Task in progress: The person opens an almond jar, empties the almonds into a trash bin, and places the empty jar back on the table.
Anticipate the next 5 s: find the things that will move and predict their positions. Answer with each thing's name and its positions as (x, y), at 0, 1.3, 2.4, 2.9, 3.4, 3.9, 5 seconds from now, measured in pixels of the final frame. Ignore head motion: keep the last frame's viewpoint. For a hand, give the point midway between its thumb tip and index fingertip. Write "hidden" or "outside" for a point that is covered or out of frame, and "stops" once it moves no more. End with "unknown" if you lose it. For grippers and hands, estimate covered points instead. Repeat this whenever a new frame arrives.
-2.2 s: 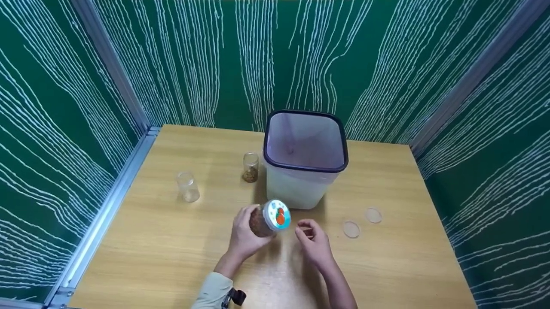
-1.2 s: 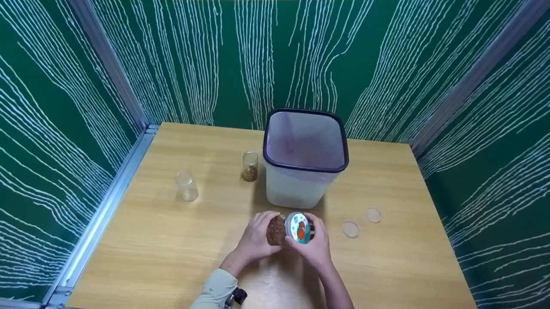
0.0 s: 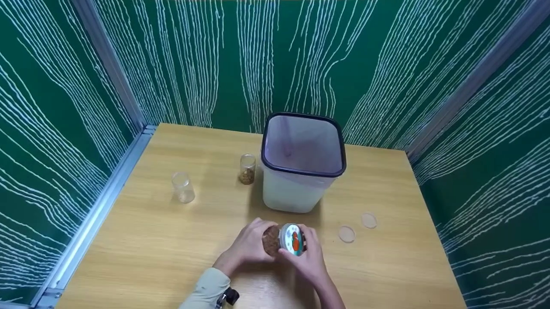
right hand: (299, 234) (305, 239) (305, 241) (302, 246) (306, 238) (300, 244) (304, 242)

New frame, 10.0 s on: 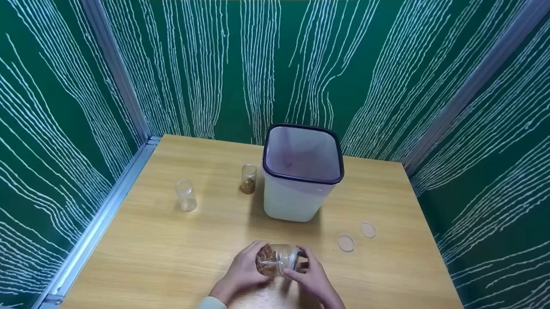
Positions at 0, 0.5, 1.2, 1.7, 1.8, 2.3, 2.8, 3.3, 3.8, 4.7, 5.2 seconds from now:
round jar lid with colorful label: (294, 259) (295, 258) (300, 257) (304, 262) (303, 263) (308, 262) (316, 258) (333, 247) (344, 232) (346, 224) (346, 218)
right hand: (301, 255) (302, 255) (308, 254) (312, 259) (313, 259) (318, 258) (328, 254) (347, 244) (358, 229) (358, 220) (359, 217)

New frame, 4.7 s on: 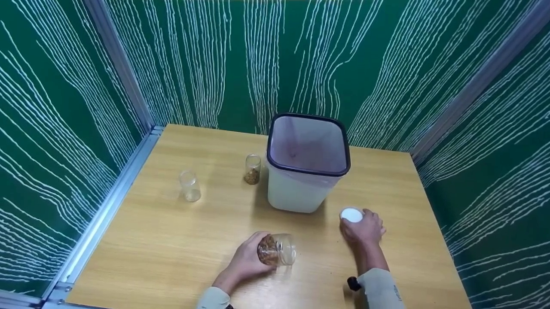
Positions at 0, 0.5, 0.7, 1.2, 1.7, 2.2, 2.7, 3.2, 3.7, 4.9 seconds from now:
clear plastic jar: (277, 250) (276, 250) (275, 249) (276, 249) (276, 250) (279, 251) (278, 251) (277, 245) (275, 213) (265, 123)
bunch of brown almonds: (267, 250) (267, 250) (266, 249) (267, 249) (267, 250) (270, 251) (269, 251) (267, 244) (264, 211) (257, 125)
left hand: (284, 249) (283, 248) (283, 247) (283, 248) (283, 249) (286, 249) (285, 249) (284, 243) (282, 210) (271, 124)
right hand: (364, 212) (365, 208) (365, 208) (366, 209) (375, 195) (383, 159) (361, 139) (354, 144) stops

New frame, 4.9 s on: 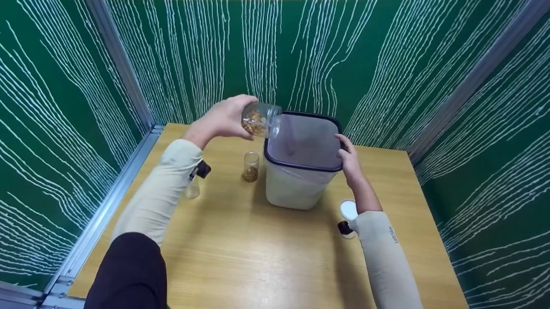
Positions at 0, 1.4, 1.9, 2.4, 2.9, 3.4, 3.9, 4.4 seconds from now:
clear plastic jar: (261, 120) (277, 117) (279, 122) (280, 123) (281, 127) (287, 132) (285, 128) (269, 118)
bunch of brown almonds: (253, 122) (273, 126) (276, 132) (274, 132) hidden hidden hidden hidden
left hand: (267, 121) (278, 114) (278, 119) (281, 120) (281, 122) (290, 119) (288, 115) (270, 111)
right hand: (349, 142) (349, 142) (349, 142) (349, 142) (349, 142) (349, 142) (351, 140) (364, 172)

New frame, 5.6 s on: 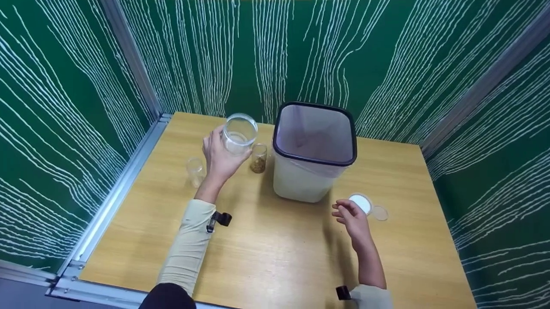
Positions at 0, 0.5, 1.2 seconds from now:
clear plastic jar: (239, 134) (234, 153) (235, 169)
left hand: (251, 136) (248, 154) (247, 171)
right hand: (349, 203) (345, 207) (346, 214)

